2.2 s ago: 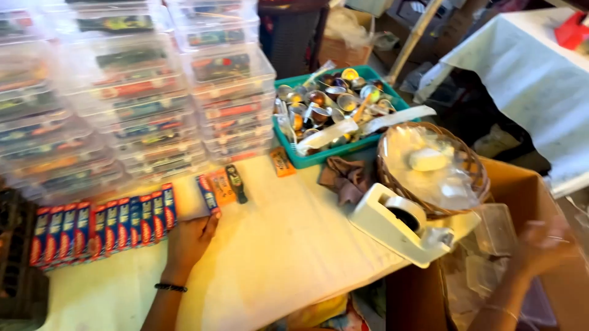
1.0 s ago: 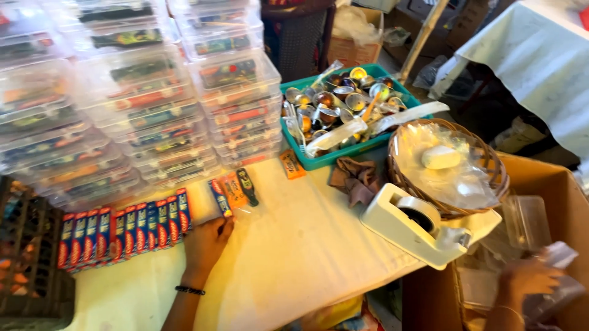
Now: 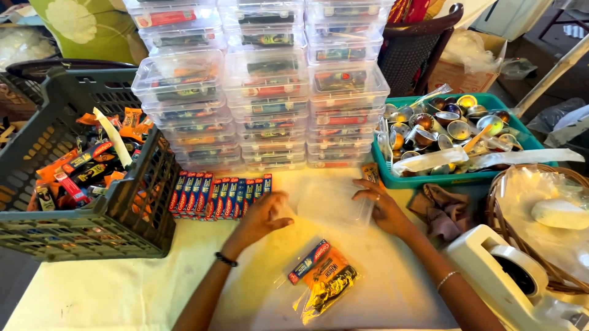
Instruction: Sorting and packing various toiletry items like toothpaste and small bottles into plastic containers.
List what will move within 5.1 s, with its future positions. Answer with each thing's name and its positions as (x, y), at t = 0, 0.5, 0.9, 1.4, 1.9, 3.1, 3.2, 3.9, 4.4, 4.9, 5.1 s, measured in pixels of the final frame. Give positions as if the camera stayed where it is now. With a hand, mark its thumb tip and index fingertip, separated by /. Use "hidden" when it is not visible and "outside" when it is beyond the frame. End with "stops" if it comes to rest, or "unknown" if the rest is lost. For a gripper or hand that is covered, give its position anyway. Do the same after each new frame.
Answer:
clear plastic hinged container: (333, 200) (326, 207) (322, 207) (323, 206) (324, 202) (329, 190) (330, 187) (325, 196) (320, 192) (323, 194) (320, 199)
small Colgate toothpaste box: (267, 187) (267, 187) (275, 184) (270, 191) (265, 193) (263, 198) stops
left hand: (292, 226)/(286, 205) (305, 226)/(297, 193) (289, 220)/(283, 205) (274, 221)/(275, 214) (277, 219)/(274, 209) (317, 214)/(297, 176) (317, 212)/(296, 176) (304, 205)/(276, 170) (300, 203)/(273, 173) (305, 210)/(277, 170) (310, 213)/(283, 171)
right hand: (373, 211)/(356, 199) (358, 227)/(347, 205) (355, 229)/(346, 204) (356, 228)/(346, 205) (359, 219)/(349, 204) (356, 212)/(358, 191) (357, 211)/(359, 191) (356, 214)/(361, 202) (355, 213)/(362, 208) (350, 222)/(342, 205) (354, 225)/(347, 208)

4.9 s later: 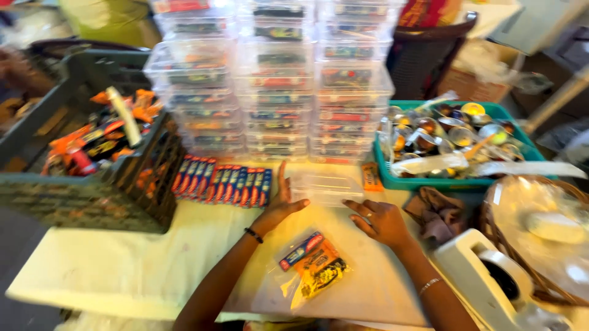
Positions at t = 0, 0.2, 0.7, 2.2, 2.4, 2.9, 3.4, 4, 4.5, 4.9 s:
clear bag of toiletries: (313, 266) (313, 266) (313, 266) (317, 268) (316, 264) (322, 214) (334, 198) stops
clear plastic hinged container: (326, 186) (321, 191) (316, 196) (323, 192) (323, 192) (323, 192) (323, 192) (323, 192) (323, 192) (330, 182)
left hand: (307, 202)/(283, 162) (312, 206)/(289, 163) (315, 221)/(296, 167) (279, 270)/(273, 267) (276, 262)/(272, 261) (285, 194)/(288, 197) (312, 172)/(304, 175) (317, 195)/(323, 189) (314, 184)/(320, 173) (309, 193)/(315, 187)
right hand: (351, 218)/(345, 201) (356, 221)/(350, 204) (361, 213)/(363, 184) (340, 243)/(342, 247) (338, 246)/(340, 248) (361, 212)/(357, 214) (365, 196)/(369, 197) (353, 193)/(349, 188) (357, 187)/(352, 182) (361, 192)/(354, 182)

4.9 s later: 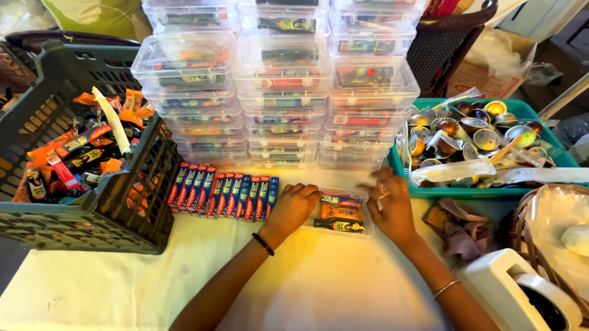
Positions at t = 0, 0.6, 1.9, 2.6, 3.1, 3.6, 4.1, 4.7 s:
clear bag of toiletries: (341, 212) (337, 207) (338, 211) (340, 206) (365, 181) (374, 63) (378, 59) (378, 59)
clear plastic hinged container: (342, 208) (339, 215) (336, 217) (338, 210) (363, 184) (373, 68) (381, 65) (381, 65)
left hand: (313, 202)/(319, 196) (301, 230)/(297, 225) (319, 237)/(317, 205) (319, 227)/(318, 198) (318, 229)/(319, 208) (320, 233)/(325, 228) (319, 238)/(325, 229) (142, 140)/(144, 129)
right hand: (370, 202)/(362, 192) (368, 203)/(362, 198) (353, 236)/(344, 201) (352, 232)/(347, 199) (391, 204)/(391, 185) (412, 111)/(400, 75) (327, 213)/(317, 197) (329, 210)/(320, 195)

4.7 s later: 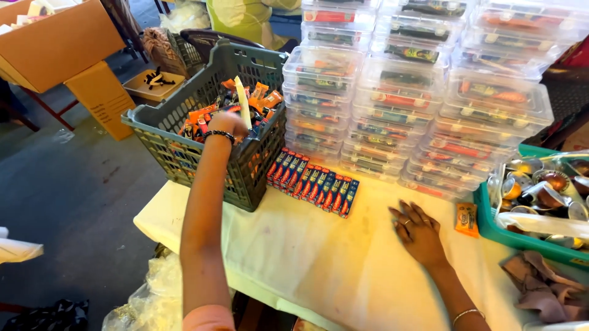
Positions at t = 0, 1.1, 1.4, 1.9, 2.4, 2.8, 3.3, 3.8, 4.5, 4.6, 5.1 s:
orange soap packet: hidden hidden hidden hidden hidden hidden hidden hidden (252, 108) (252, 98) (233, 76)
left hand: (257, 117)/(260, 110) (240, 116)/(256, 119) (253, 115)/(258, 127) (251, 131)/(241, 132) (253, 129)/(263, 122) (238, 132)/(249, 135) (240, 137)/(250, 138) (249, 133)/(255, 128) (250, 122)/(253, 115) (251, 111)/(250, 104) (235, 84)/(224, 88)

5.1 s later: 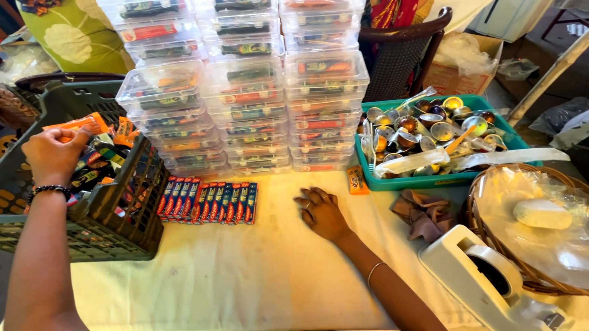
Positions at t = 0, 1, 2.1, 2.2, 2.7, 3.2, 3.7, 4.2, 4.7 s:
orange soap packet: (81, 125) (79, 115) (107, 127) (72, 114) (251, 227) (288, 211) (315, 199) stops
small dark green bottle: (106, 152) (110, 131) (130, 151) (156, 173) (262, 263) (267, 263) stops
left hand: (86, 133)/(76, 142) (64, 111)/(78, 130) (105, 131)/(104, 143) (72, 128)/(84, 139) (251, 240)/(246, 240) (283, 231)/(282, 224) (257, 236)/(261, 231) (120, 180)/(118, 167) (127, 206)/(152, 198)
right hand: (303, 212)/(296, 199) (303, 210)/(297, 197) (305, 210)/(298, 198) (305, 207)/(299, 197) (307, 207)/(300, 196) (313, 211)/(306, 199) (331, 195)/(328, 188) (327, 202)/(322, 197) (322, 204)/(317, 198)

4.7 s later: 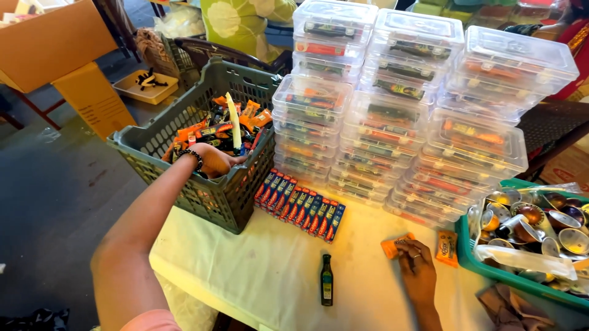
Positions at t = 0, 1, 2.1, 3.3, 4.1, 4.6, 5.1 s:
small dark bottle and toothpaste box: hidden hidden hidden hidden hidden (229, 162) (154, 247)
left hand: (225, 175)/(244, 175) (198, 156)/(191, 147) (191, 164)/(186, 157) (224, 129)/(204, 158) (208, 168)/(207, 170) (228, 169)/(238, 164) (159, 289)/(160, 285)
right hand: (402, 253)/(398, 245) (397, 260)/(396, 246) (394, 264)/(396, 245) (402, 264)/(404, 244) (404, 271)/(405, 251) (401, 270)/(402, 251) (399, 266)/(400, 247)

